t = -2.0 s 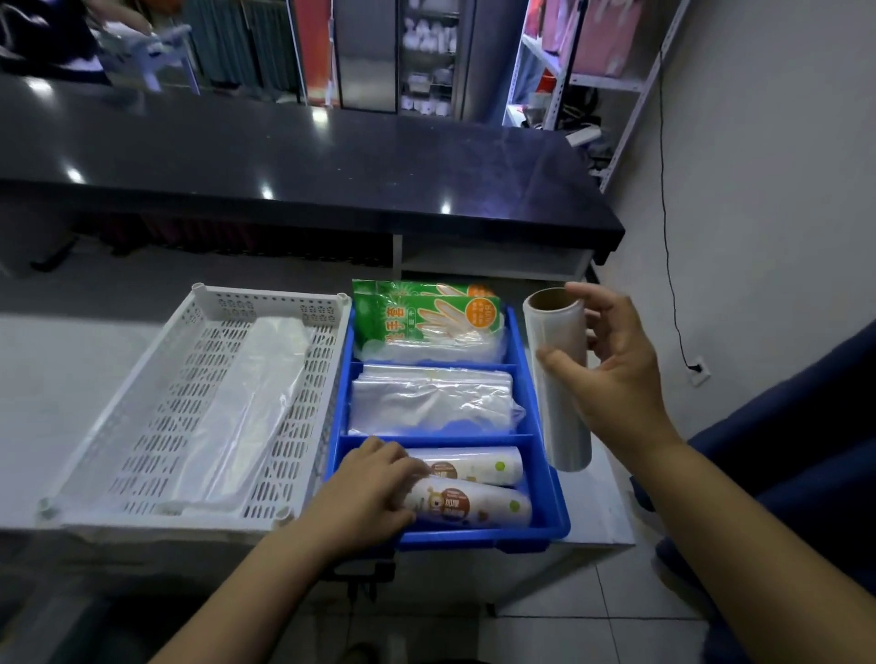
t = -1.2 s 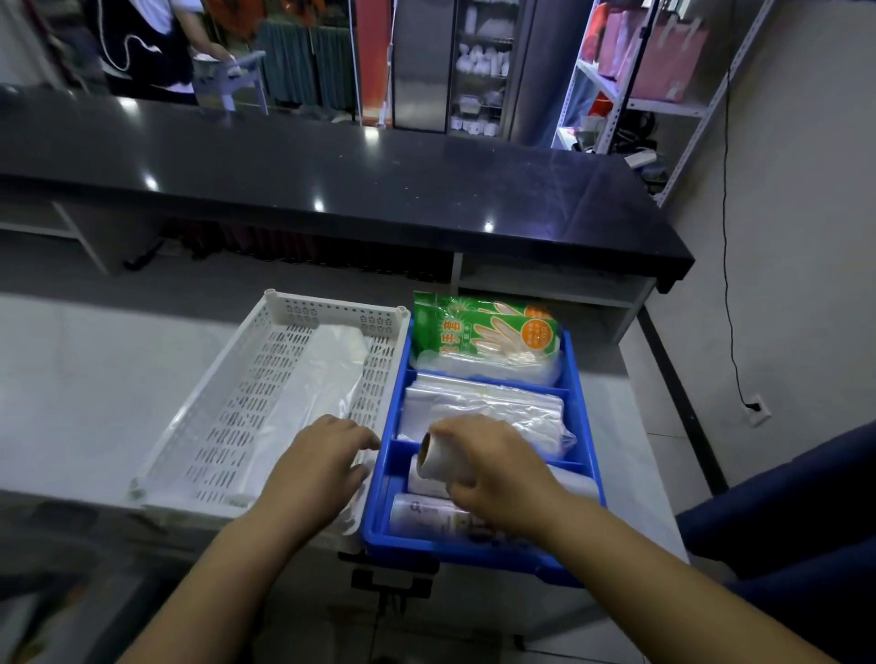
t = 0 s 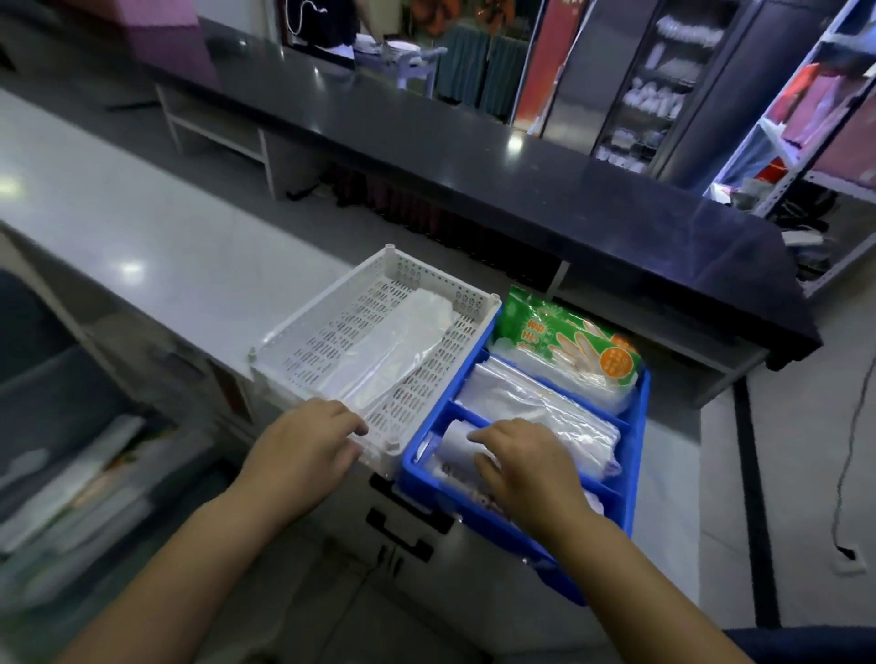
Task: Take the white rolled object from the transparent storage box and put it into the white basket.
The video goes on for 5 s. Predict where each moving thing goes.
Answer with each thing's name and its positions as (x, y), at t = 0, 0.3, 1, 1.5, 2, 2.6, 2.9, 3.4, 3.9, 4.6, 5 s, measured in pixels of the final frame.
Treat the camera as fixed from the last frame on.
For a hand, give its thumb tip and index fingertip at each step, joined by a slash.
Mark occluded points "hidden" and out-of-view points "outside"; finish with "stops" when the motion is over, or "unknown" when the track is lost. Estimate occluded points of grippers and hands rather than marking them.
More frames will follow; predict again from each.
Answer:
banded bundle of white bags: hidden (111, 485) (111, 485) (111, 485) (115, 477) (74, 461) (0, 452) outside outside outside outside
banded bundle of white bags: (68, 486) (68, 486) (68, 486) (68, 486) (68, 486) (68, 486) (68, 486) (68, 486) (73, 476) outside (16, 340)
left hand: (359, 442)/(367, 426) (182, 449)/(189, 428) outside outside outside outside outside outside outside outside outside
right hand: (472, 453)/(465, 436) (334, 425)/(330, 411) outside (76, 475)/(76, 472) (121, 476)/(96, 476) (66, 467)/(57, 466) (6, 460)/outside (60, 422)/(51, 418) (60, 453)/(98, 456) outside (35, 302)/(41, 292)

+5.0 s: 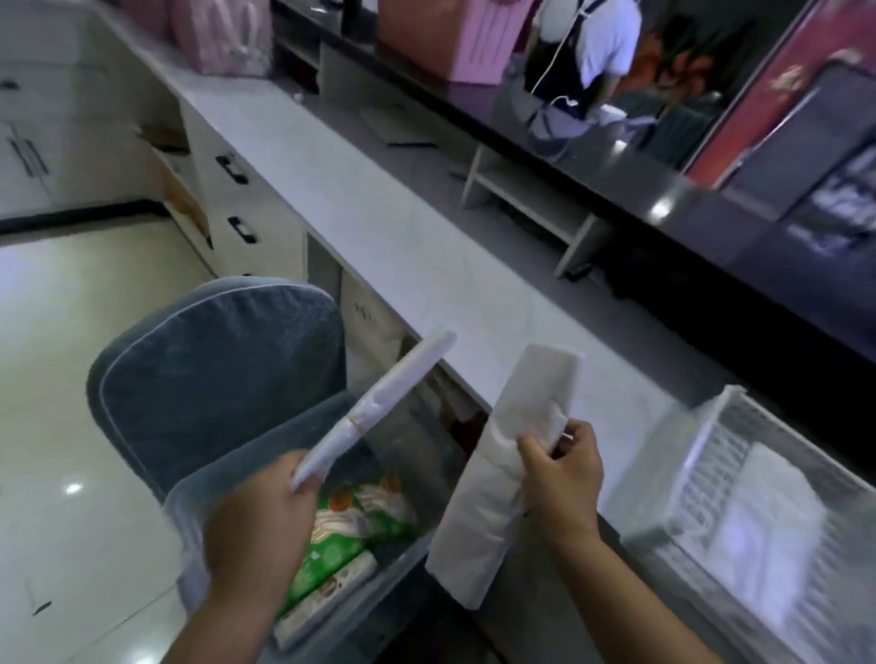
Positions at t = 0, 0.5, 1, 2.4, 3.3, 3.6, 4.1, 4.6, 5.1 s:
banded bundle of white bags: (367, 413) (635, 413) (753, 370) (797, 384) (875, 410) outside (845, 536) (833, 569) (820, 551)
banded bundle of white bags: (504, 472) (808, 541) (743, 478) (722, 490) stops
loose flat stack of plastic bags: (766, 534) (766, 534) (766, 534) (837, 570) (863, 588) outside outside outside outside
left hand: (316, 467)/(317, 471) (578, 449)/(577, 464) (699, 401)/(688, 419) (723, 395)/(711, 407) (772, 415)/(761, 422) (780, 419)/(781, 432) (826, 587)/(798, 538) (846, 639)/(858, 608) (811, 575)/(809, 511)
right hand: (520, 431)/(541, 429) (845, 505)/(874, 512) (769, 445)/(776, 452) (775, 523)/(772, 523) (859, 570)/(848, 556) outside outside outside outside

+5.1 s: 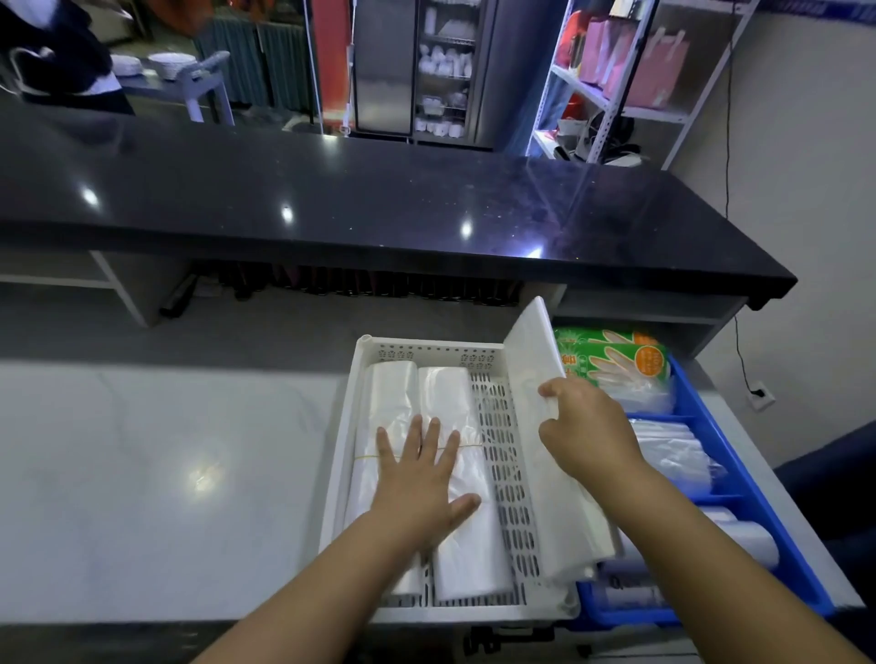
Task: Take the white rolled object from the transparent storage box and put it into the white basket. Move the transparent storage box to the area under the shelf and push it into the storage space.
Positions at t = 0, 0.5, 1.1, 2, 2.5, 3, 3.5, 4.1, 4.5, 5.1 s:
loose flat stack of plastic bags: (554, 441) (509, 448) (436, 475) (443, 454) stops
left hand: (476, 491)/(454, 424) (403, 462)/(419, 421) (415, 476)/(420, 428) (362, 577)/(352, 537) outside outside outside outside outside outside
right hand: (553, 417)/(542, 383) (499, 432)/(484, 422) (449, 443)/(453, 408) (415, 550)/(400, 517) outside outside outside outside outside outside

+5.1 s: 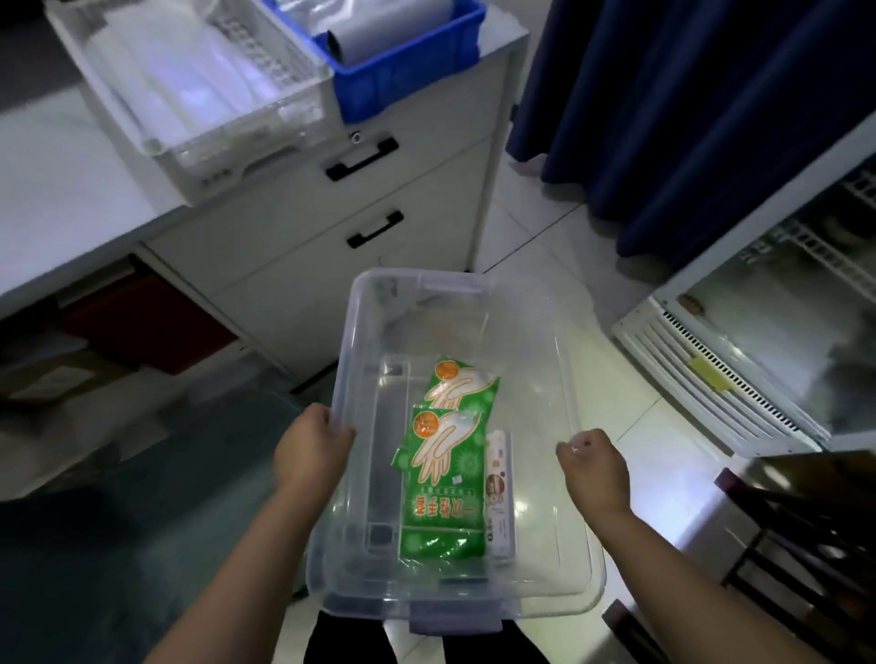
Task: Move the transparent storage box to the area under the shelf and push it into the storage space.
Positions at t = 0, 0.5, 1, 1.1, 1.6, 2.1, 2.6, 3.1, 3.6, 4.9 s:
transparent storage box: (456, 449) (598, 361) (636, 197) (643, 167) (618, 70) (553, 8) outside outside outside outside
left hand: (347, 425)/(334, 430) (527, 299)/(515, 298) (585, 88)/(568, 90) (595, 50)/(579, 53) outside outside outside outside outside outside
right hand: (562, 447)/(568, 451) (739, 361)/(757, 364) (752, 173)/(756, 184) (757, 138)/(760, 151) (721, 5)/outside outside outside outside outside outside

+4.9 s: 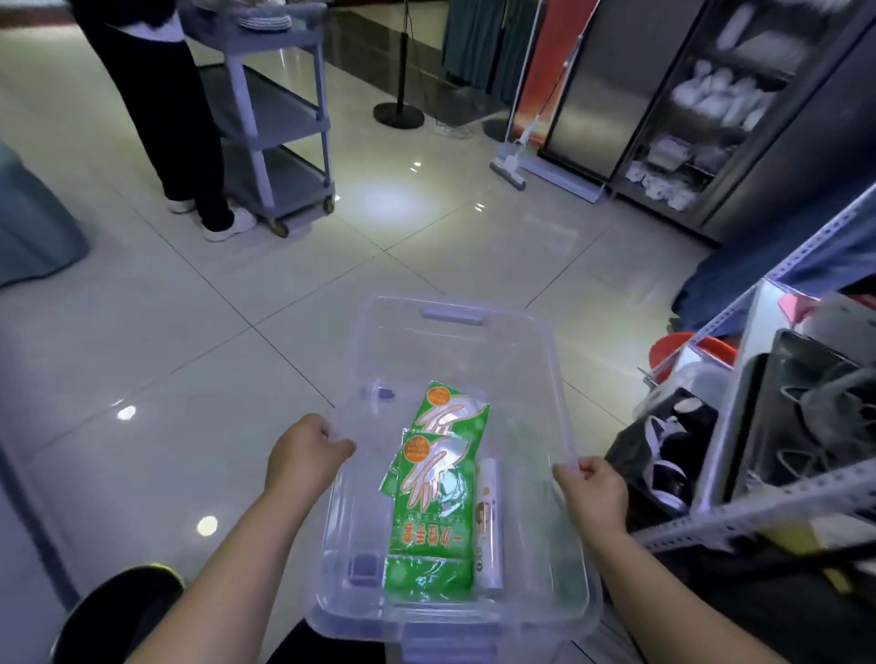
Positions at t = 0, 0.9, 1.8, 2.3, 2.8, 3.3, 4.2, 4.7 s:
transparent storage box: (454, 472) (557, 243) (626, 219) (650, 261) (654, 295) (666, 324) (694, 336) (700, 329)
left hand: (346, 443)/(332, 446) (508, 205)/(500, 203) (615, 173)/(612, 170) (657, 220)/(653, 221) (672, 260)/(671, 262) (684, 291)/(689, 287) (679, 291)/(681, 294) (675, 293)/(686, 291)
right hand: (557, 470)/(564, 475) (618, 270)/(622, 269) (656, 242)/(655, 238) (666, 285)/(668, 279) (661, 314)/(659, 315) (671, 339)/(667, 340) (693, 347)/(689, 353) (713, 361)/(708, 375)

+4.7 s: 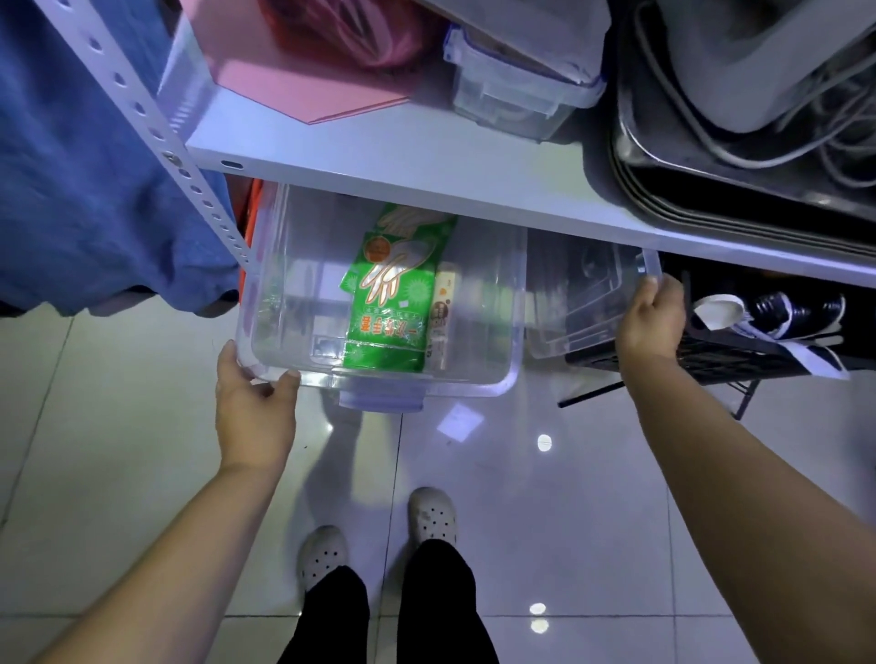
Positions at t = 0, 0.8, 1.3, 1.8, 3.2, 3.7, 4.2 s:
transparent storage box: (386, 285) (369, 292) (369, 292) (369, 292) (382, 294) (384, 286) (393, 243)
transparent box lid: (591, 294) (486, 318) (405, 292) (401, 297) (386, 285) (388, 279) (395, 233)
left hand: (291, 372)/(243, 340) (232, 376)/(245, 340) (151, 390)/(159, 359) (259, 332)/(236, 342) (332, 359)/(329, 375) (278, 345)/(268, 371) (295, 232)/(292, 247)
right hand: (651, 275)/(647, 274) (345, 330)/(394, 299) (229, 344)/(261, 299) (489, 363)/(514, 352) (432, 370)/(430, 387) (476, 360)/(486, 375) (479, 268)/(505, 271)

